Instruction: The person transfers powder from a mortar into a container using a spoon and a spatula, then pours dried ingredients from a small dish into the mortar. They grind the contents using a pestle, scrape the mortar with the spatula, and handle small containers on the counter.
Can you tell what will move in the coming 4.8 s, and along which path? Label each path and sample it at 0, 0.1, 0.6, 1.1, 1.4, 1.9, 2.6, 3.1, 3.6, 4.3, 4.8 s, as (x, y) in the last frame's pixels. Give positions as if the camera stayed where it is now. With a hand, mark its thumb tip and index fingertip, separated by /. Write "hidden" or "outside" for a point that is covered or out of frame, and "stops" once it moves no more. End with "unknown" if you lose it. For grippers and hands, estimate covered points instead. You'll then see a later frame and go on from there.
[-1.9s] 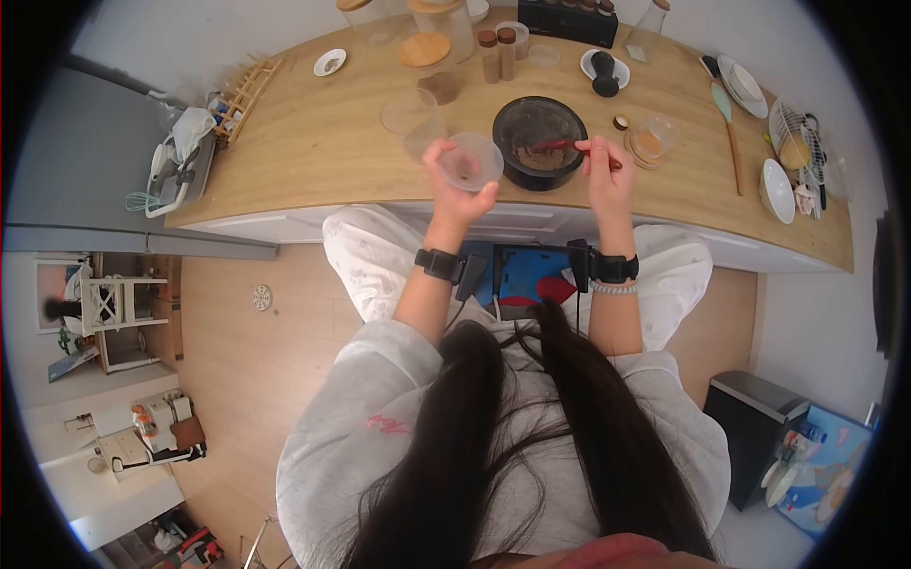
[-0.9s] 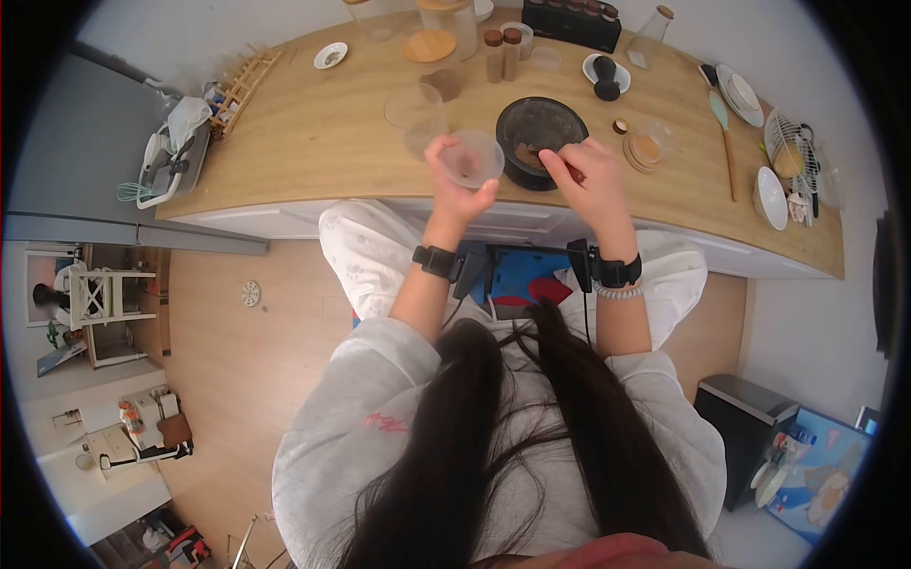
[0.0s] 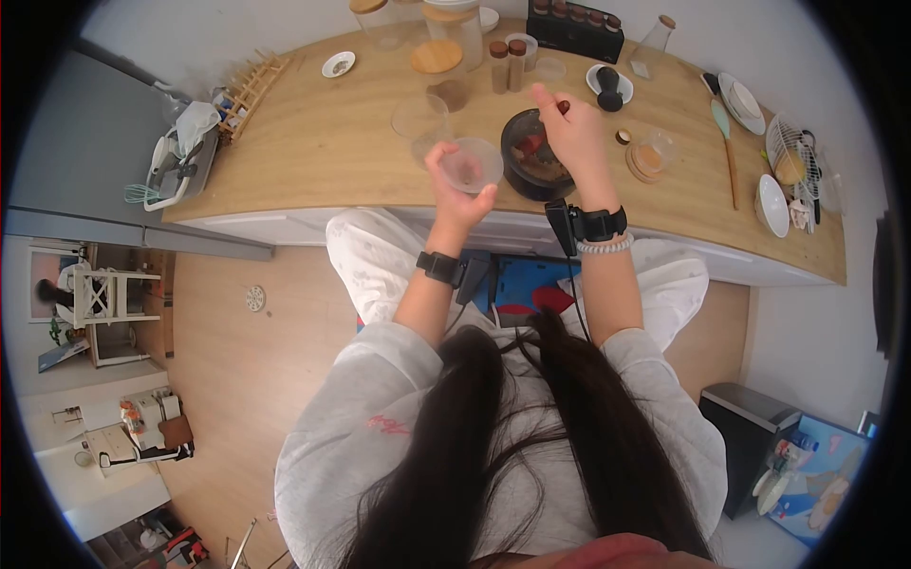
small clear plastic cup: (470, 166) (468, 165) (469, 163) (487, 169) (492, 172) (493, 172) (493, 175) (445, 164) (469, 173) (430, 160) (461, 163)
red spatula: (545, 129) (552, 129) (569, 141) (584, 149) (574, 153) (555, 163) (563, 156) (594, 151) (597, 150) (601, 151) (586, 146)
left hand: (497, 186)/(453, 146) (495, 185)/(451, 146) (496, 184)/(452, 146) (512, 194)/(470, 149) (516, 196)/(473, 151) (519, 198)/(477, 151) (518, 197)/(474, 152) (473, 179)/(426, 148) (496, 190)/(449, 153) (460, 175)/(414, 149) (490, 182)/(442, 146)
right hand: (539, 88)/(549, 122) (556, 86)/(558, 116) (612, 111)/(597, 133) (643, 137)/(619, 149) (636, 135)/(607, 147) (618, 135)/(589, 149) (637, 141)/(604, 146) (663, 147)/(632, 147) (665, 146)/(636, 148) (668, 149)/(643, 152) (616, 140)/(602, 143)

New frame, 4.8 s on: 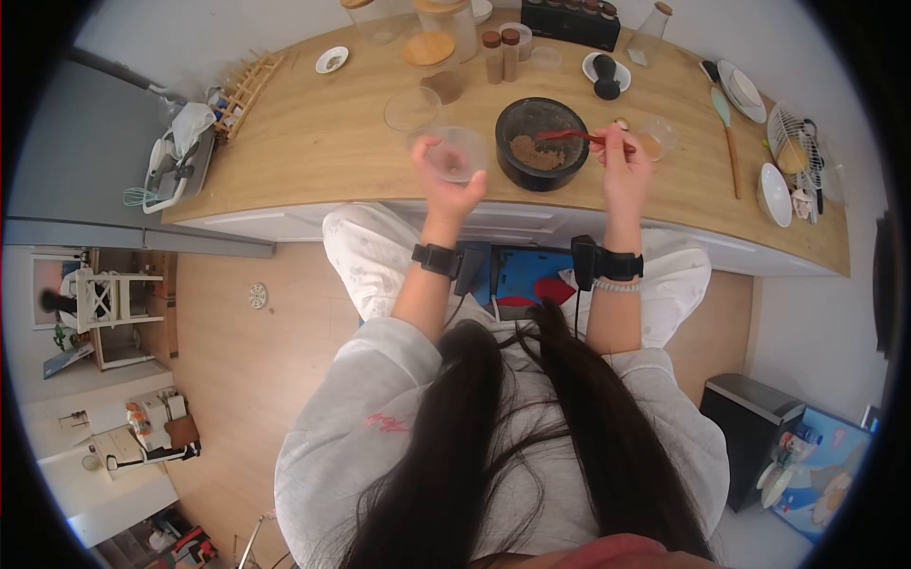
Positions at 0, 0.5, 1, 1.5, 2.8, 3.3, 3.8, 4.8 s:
small clear plastic cup: (454, 155) (497, 165) (471, 155) (460, 151) (465, 153) (466, 152) (464, 150) (474, 155)
red spatula: (582, 135) (569, 136) (564, 129) (560, 118) (564, 123) (565, 128) stops
left hand: (485, 173)/(435, 139) (518, 190)/(478, 145) (499, 175)/(453, 136) (488, 169)/(440, 133) (493, 173)/(447, 135) (496, 172)/(449, 134) (492, 169)/(446, 133) (502, 177)/(458, 136)
right hand: (613, 128)/(599, 131) (587, 132)/(578, 135) (584, 125)/(575, 127) (576, 107)/(568, 114) (589, 110)/(573, 120) (592, 113)/(575, 123) (582, 117)/(570, 123) (566, 125)/(565, 129)

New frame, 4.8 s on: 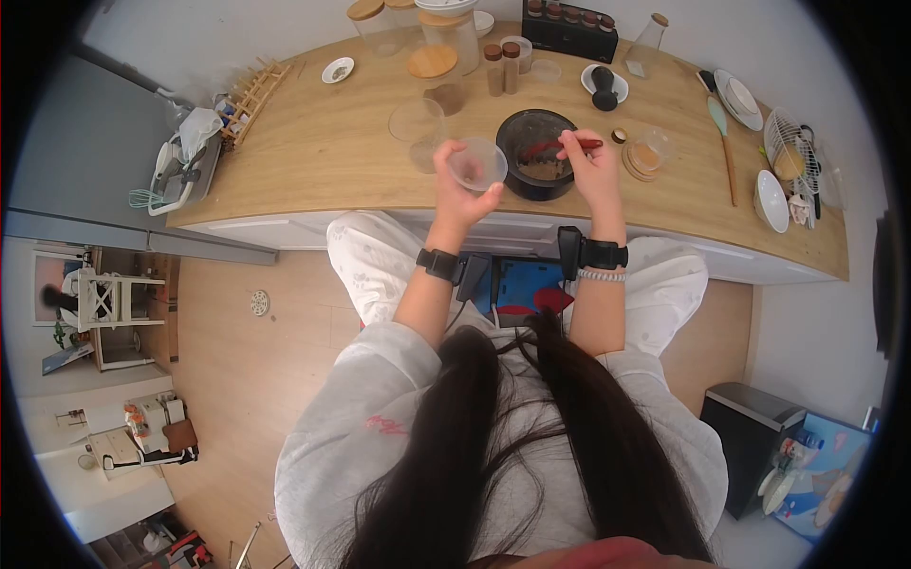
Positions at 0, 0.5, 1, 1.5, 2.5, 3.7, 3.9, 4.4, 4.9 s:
right hand: (564, 136)/(563, 140) (568, 135)/(565, 139) (569, 135)/(567, 141) (576, 130)/(570, 136) (575, 129)/(568, 141) (579, 133)/(583, 138) (574, 133)/(582, 143) (563, 136)/(572, 144) (564, 134)/(571, 138)

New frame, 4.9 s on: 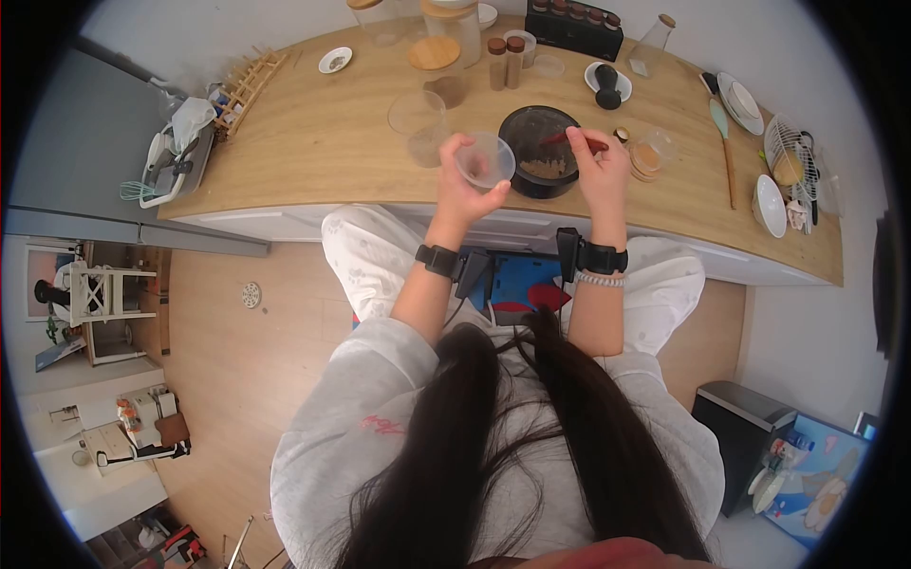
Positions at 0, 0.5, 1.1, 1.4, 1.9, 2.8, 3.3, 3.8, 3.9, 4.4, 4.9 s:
small clear plastic cup: (484, 161) (488, 162) (494, 164) (493, 161) (494, 161) (500, 160) (503, 161) (501, 160) (501, 160) (501, 160) (476, 154)
red spatula: (569, 137) (571, 137) (580, 141) (580, 147) (585, 148) (581, 139) (577, 141) (569, 141) (570, 147) (567, 147) (562, 142)
left hand: (508, 184)/(467, 141) (512, 186)/(472, 142) (516, 188)/(477, 143) (515, 183)/(476, 141) (518, 183)/(478, 140) (523, 183)/(485, 140) (525, 185)/(488, 141) (525, 185)/(487, 141) (525, 185)/(486, 140) (525, 185)/(486, 140) (502, 173)/(459, 134)
right hand: (569, 133)/(576, 137) (571, 134)/(578, 137) (585, 133)/(589, 137) (582, 133)/(588, 141) (591, 134)/(596, 144) (587, 134)/(592, 139) (582, 134)/(588, 139) (572, 135)/(580, 141) (572, 134)/(580, 140) (567, 137)/(574, 143) (565, 134)/(570, 140)

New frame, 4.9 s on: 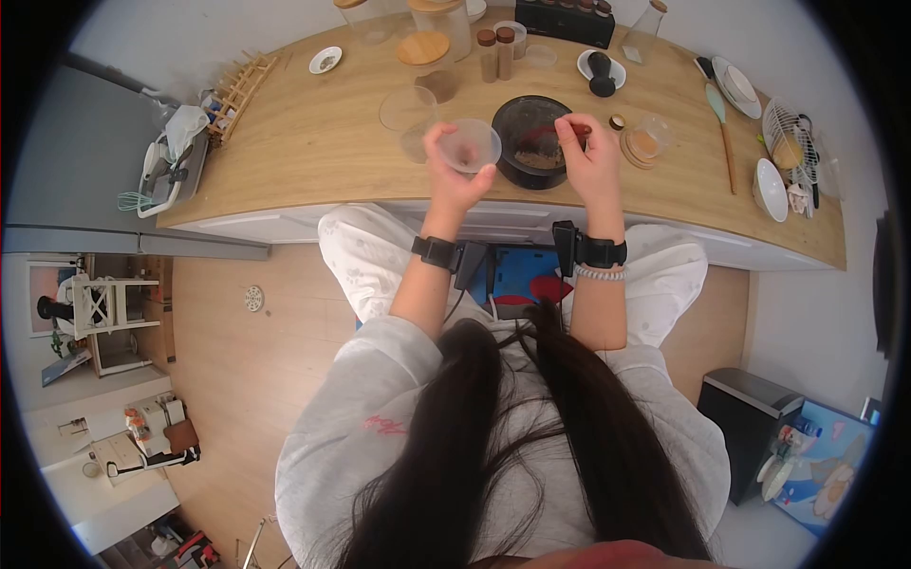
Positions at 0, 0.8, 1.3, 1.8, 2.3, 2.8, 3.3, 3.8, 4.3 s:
red spatula: (555, 131) (555, 134) (558, 137) (555, 131) (555, 133) (568, 127) (574, 129) (583, 133) (553, 113)
right hand: (557, 123)/(563, 129) (562, 122)/(565, 126) (561, 125)/(562, 132) (560, 123)/(561, 132) (560, 123)/(561, 133) (572, 122)/(574, 123) (576, 124)/(581, 126) (586, 122)/(588, 129) (537, 99)/(555, 110)

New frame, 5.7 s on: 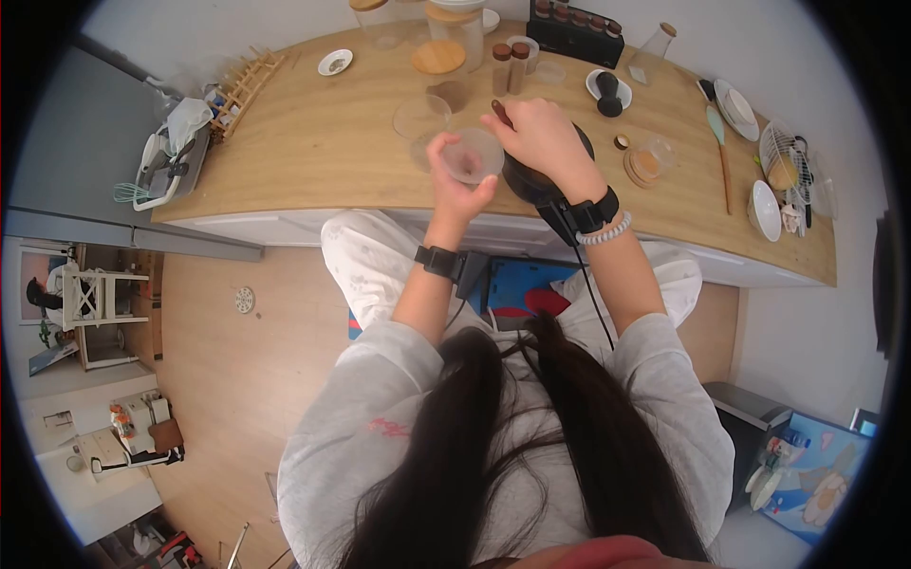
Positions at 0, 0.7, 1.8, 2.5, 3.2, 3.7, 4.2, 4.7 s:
small clear plastic cup: (471, 155) (469, 157) (473, 158) (475, 157) (485, 160) (493, 165) stops
red spatula: (507, 119) (504, 118) (556, 126) (568, 131) (584, 129) (571, 136) (573, 140) (577, 144)
left hand: (497, 177)/(453, 137) (495, 178)/(449, 139) (497, 178)/(454, 138) (501, 178)/(457, 139) (509, 182)/(467, 141) (515, 187)/(475, 144) stops
right hand: (489, 119)/(505, 121) (487, 118)/(506, 121) (555, 94)/(562, 119) (579, 102)/(571, 123) (615, 106)/(599, 120) (604, 113)/(582, 126) (607, 121)/(584, 128) (614, 131)/(589, 134)

